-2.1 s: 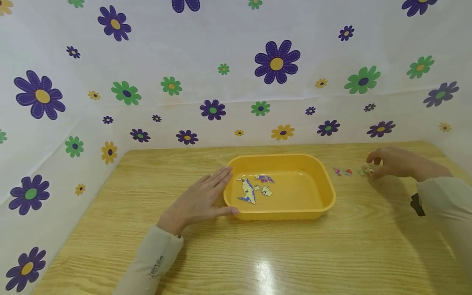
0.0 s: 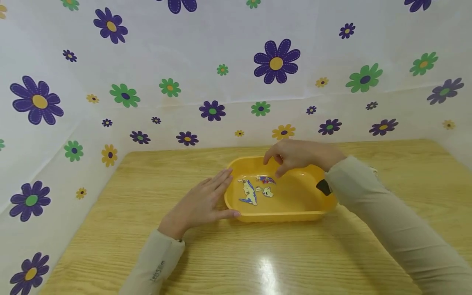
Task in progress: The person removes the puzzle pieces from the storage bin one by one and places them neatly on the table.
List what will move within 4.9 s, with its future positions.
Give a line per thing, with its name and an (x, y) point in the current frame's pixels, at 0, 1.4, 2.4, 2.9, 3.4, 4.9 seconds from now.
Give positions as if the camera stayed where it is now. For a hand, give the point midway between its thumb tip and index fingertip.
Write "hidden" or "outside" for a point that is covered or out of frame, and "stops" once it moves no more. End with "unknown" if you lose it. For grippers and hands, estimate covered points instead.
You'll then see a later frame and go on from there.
tiny white puzzle piece: (258, 189) (258, 189) (257, 189) (257, 184) (271, 163) (340, 152)
right hand: (269, 171) (259, 187) (257, 189) (258, 184) (272, 164) (338, 154)

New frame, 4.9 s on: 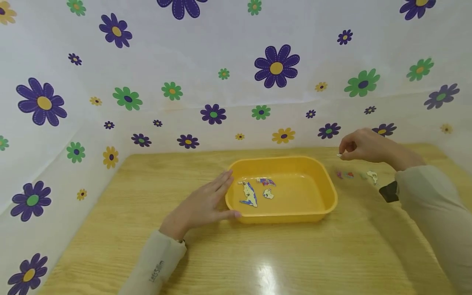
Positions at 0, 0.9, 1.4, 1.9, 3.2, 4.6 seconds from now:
tiny white puzzle piece: (339, 155) (375, 166) (381, 173) (389, 176) stops
right hand: (338, 157) (373, 167) (380, 173) (387, 167) (293, 155) (270, 190)

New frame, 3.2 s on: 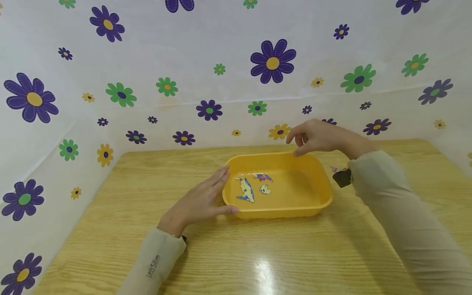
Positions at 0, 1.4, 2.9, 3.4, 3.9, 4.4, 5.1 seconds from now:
rounded white puzzle piece: (265, 189) (265, 189) (262, 190) (263, 179) (273, 172) (283, 161) (302, 157)
right hand: (290, 151) (266, 187) (264, 190) (265, 180) (274, 172) (284, 162) (303, 159)

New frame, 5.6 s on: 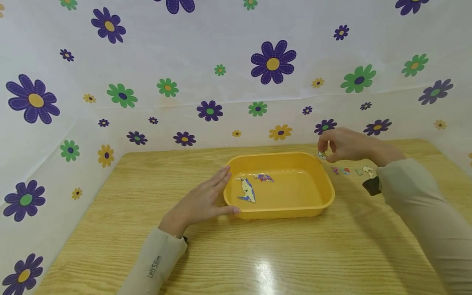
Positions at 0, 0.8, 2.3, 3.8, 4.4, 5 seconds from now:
rounded white puzzle piece: (322, 155) (357, 156) (393, 173) hidden (393, 174) (393, 174)
right hand: (321, 157) (356, 157) (390, 163) (302, 150) (277, 160) (267, 171)

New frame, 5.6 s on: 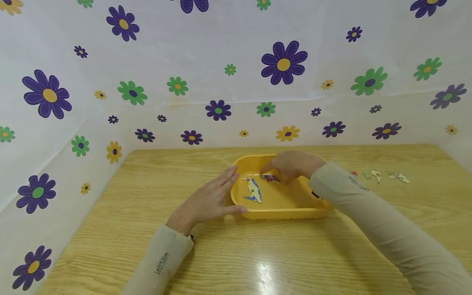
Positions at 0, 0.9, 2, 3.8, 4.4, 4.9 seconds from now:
purple puzzle piece: (271, 178) (273, 178) (277, 179) (310, 156) (337, 154) (359, 156)
right hand: (272, 176) (274, 180) (276, 181) (308, 159) (333, 157) (355, 160)

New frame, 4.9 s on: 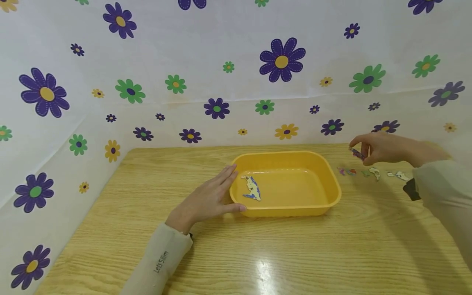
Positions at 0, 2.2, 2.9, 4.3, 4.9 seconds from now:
purple puzzle piece: (358, 153) (415, 175) stops
right hand: (354, 157) (397, 154) (333, 147) (263, 174) (254, 187)

